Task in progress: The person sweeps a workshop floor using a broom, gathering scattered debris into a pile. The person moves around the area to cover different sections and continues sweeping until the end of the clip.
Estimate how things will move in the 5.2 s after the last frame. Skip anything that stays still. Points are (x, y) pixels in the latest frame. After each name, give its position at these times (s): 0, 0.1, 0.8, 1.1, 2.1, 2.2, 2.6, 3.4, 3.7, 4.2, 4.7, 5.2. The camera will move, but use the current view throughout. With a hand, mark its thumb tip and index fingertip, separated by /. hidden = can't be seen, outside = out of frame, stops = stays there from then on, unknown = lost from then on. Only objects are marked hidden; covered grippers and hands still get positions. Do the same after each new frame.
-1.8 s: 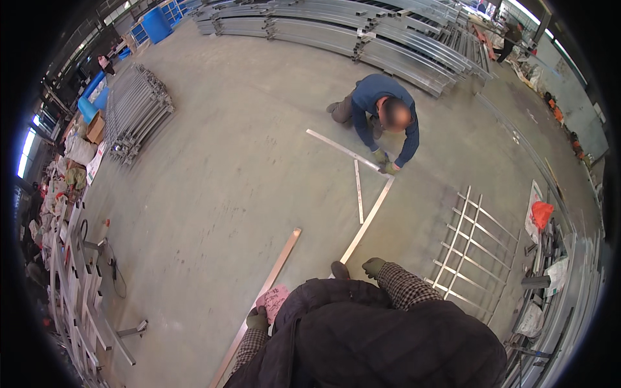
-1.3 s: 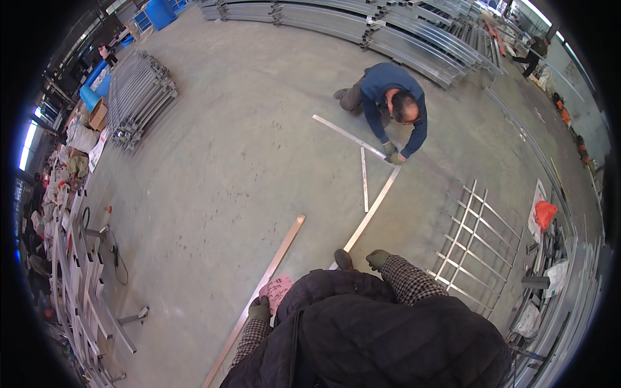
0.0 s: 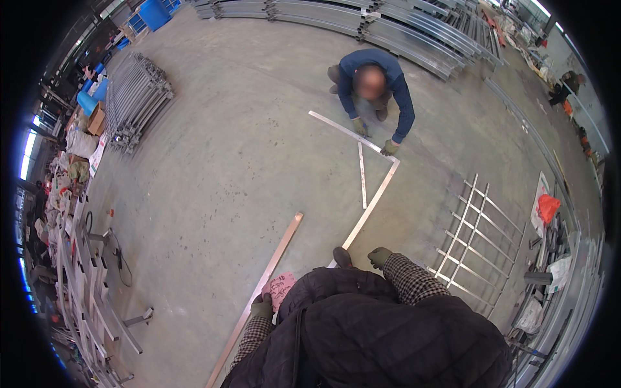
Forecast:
pink paper note: (278, 289) (280, 288) (283, 279) (292, 263) (389, 247) (399, 246) (421, 264) (437, 258) (456, 245) hidden hidden hidden
left hand: (268, 293)/(269, 295) (270, 292)/(271, 294) (272, 285)/(274, 287) (276, 267)/(276, 267) (375, 238)/(373, 241) (384, 238)/(379, 241) (384, 257)/(377, 261) (399, 230)/(390, 234) (410, 188)/(402, 193) (452, 121)/(445, 125) (443, 97)/(439, 100) (487, 88)/(483, 91)
right hand: (368, 256)/(370, 257) (369, 254)/(371, 255) (373, 246)/(373, 247) (376, 250)/(376, 251) (407, 255)/(401, 256) (413, 255)/(408, 255) (433, 269)/(430, 272) (431, 270)/(429, 275) (438, 234)/(432, 237) (466, 208)/(462, 211) (503, 140)/(500, 143) (509, 154)/(505, 155)

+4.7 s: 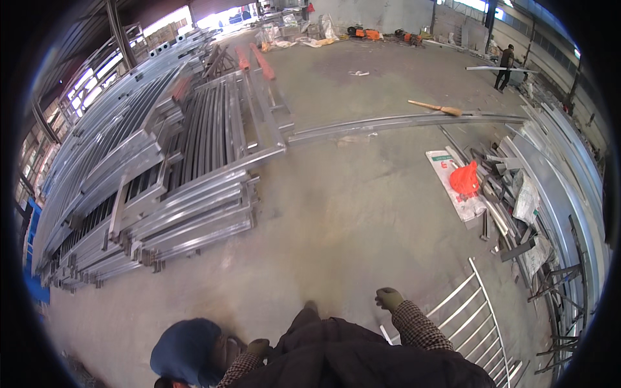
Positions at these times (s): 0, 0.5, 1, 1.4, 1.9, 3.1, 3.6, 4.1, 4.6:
left hand: (269, 343)/(270, 344) (296, 221)/(296, 228) (318, 156)/(317, 163) (321, 137)/(319, 142) (351, 94)/(349, 99) (391, 63)/(390, 66) (402, 69)/(400, 70) stops
right hand: (378, 292)/(377, 293) (397, 270)/(393, 275) (396, 185)/(394, 189) (401, 147)/(400, 151) (398, 137)/(399, 141) (415, 87)/(414, 90) (418, 96)/(418, 101) (415, 107)/(415, 111) (419, 98)/(419, 102)

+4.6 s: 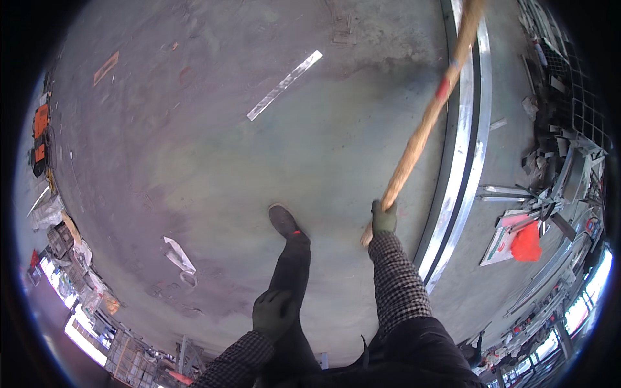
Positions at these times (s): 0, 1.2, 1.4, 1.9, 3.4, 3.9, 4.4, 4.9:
straw broom: (434, 109) (89, 203) (79, 166) (407, 28) (239, 124) (84, 235) (121, 137) (98, 262)
silver film strip: (284, 85) (193, 113) (182, 119) (159, 136) (159, 136) (145, 146) (123, 160) (123, 160)
left hand: (293, 305)/(289, 294) (216, 318)/(216, 312) (211, 314)/(211, 308) (203, 321)/(206, 317) (195, 330)/(200, 328) (190, 334)/(196, 332) (189, 326)/(196, 324) (184, 334)/(191, 333)
right hand: (376, 202)/(385, 200) (146, 261)/(152, 220) (149, 254)/(160, 202) (364, 61)/(384, 76) (214, 183)/(237, 166) (118, 279)/(129, 250) (138, 240)/(156, 195) (138, 300)/(148, 271)

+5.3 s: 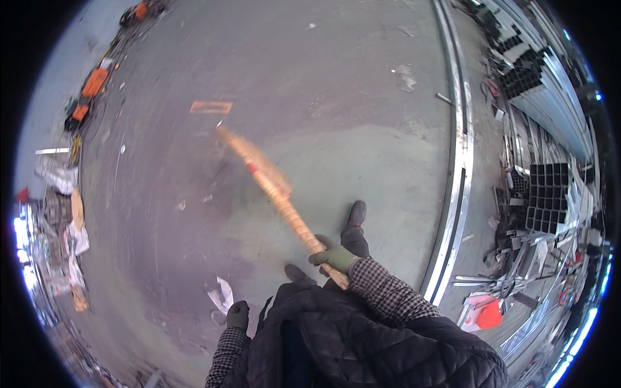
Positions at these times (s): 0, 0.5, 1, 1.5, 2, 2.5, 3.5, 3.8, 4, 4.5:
straw broom: (272, 190) (435, 126) (383, 141) (270, 153) (244, 126) (414, 112) (228, 188) (195, 191) (195, 158) (388, 77)
left hand: (244, 304)/(247, 306) (283, 273)/(282, 278) (289, 275)/(290, 281) (273, 284)/(274, 288) (267, 276)/(269, 280) (272, 255)/(274, 261) (257, 307)/(261, 308) (252, 302)/(256, 304) (241, 281)/(244, 285) (257, 210)/(259, 217)
right hand: (313, 259)/(316, 239) (419, 152)/(424, 151) (368, 173)/(381, 167) (284, 200)/(292, 185) (290, 165)/(290, 153) (402, 132)/(407, 135) (245, 233)/(257, 215) (224, 215)/(230, 207) (249, 182)/(248, 169) (379, 107)/(386, 107)

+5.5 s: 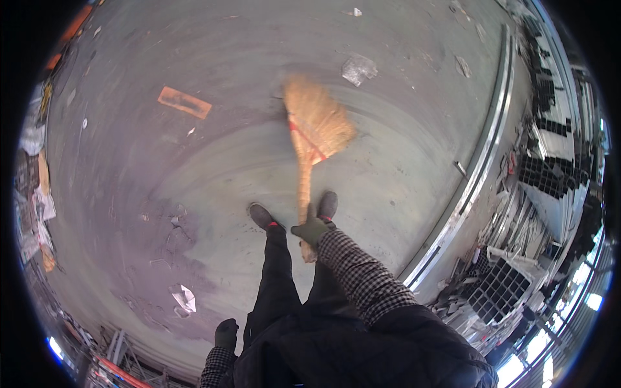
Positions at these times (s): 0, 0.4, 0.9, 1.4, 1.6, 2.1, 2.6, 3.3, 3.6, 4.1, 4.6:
straw broom: (306, 155) (193, 197) (210, 163) (256, 174) (207, 217) (240, 157) (459, 159) (346, 113) (279, 118) (446, 150) (335, 127)
orange rectangular strip: (184, 102) (151, 114) stops
left hand: (235, 323)/(234, 321) (239, 337)/(240, 335) (249, 325)/(250, 324) (251, 329)/(253, 328) (248, 329)/(252, 329) (230, 312)/(232, 311) (261, 283)/(261, 285) (281, 296)/(279, 298) (270, 300)/(269, 301) (268, 288)/(269, 293) (272, 292)/(275, 302)
right hand: (294, 232)/(315, 206) (228, 261)/(232, 227) (271, 248)/(272, 212) (272, 255)/(276, 227) (247, 279)/(247, 248) (287, 259)/(295, 223) (432, 178)/(436, 180) (347, 189)/(356, 163) (328, 196)/(325, 165) (417, 179)/(421, 179) (327, 202)/(340, 180)

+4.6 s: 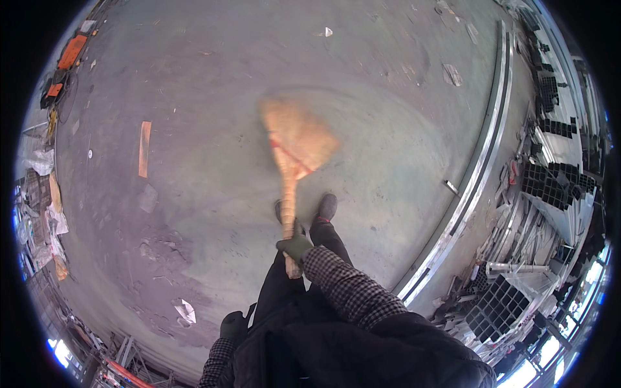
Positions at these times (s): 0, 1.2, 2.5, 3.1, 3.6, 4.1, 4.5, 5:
straw broom: (290, 170) (452, 144) (391, 58) (464, 110) (380, 60) (276, 49) (446, 63) (418, 80)
small white triangular scrap: (328, 32) (328, 32) (328, 32) (328, 32) (328, 32) (192, 67) (172, 77) (172, 77)
left hand: (240, 315)/(242, 323) (275, 264)/(274, 268) (261, 228)/(261, 234) (320, 202)/(315, 210) (315, 224)/(310, 228) (296, 249)/(295, 251) (327, 221)/(327, 227) (329, 239)/(328, 243)
right hand: (281, 243)/(298, 220) (430, 152)/(432, 156) (389, 124)/(397, 115) (444, 116)/(444, 122) (372, 109)/(385, 104) (329, 104)/(325, 84) (442, 103)/(446, 102) (405, 113)/(410, 114)

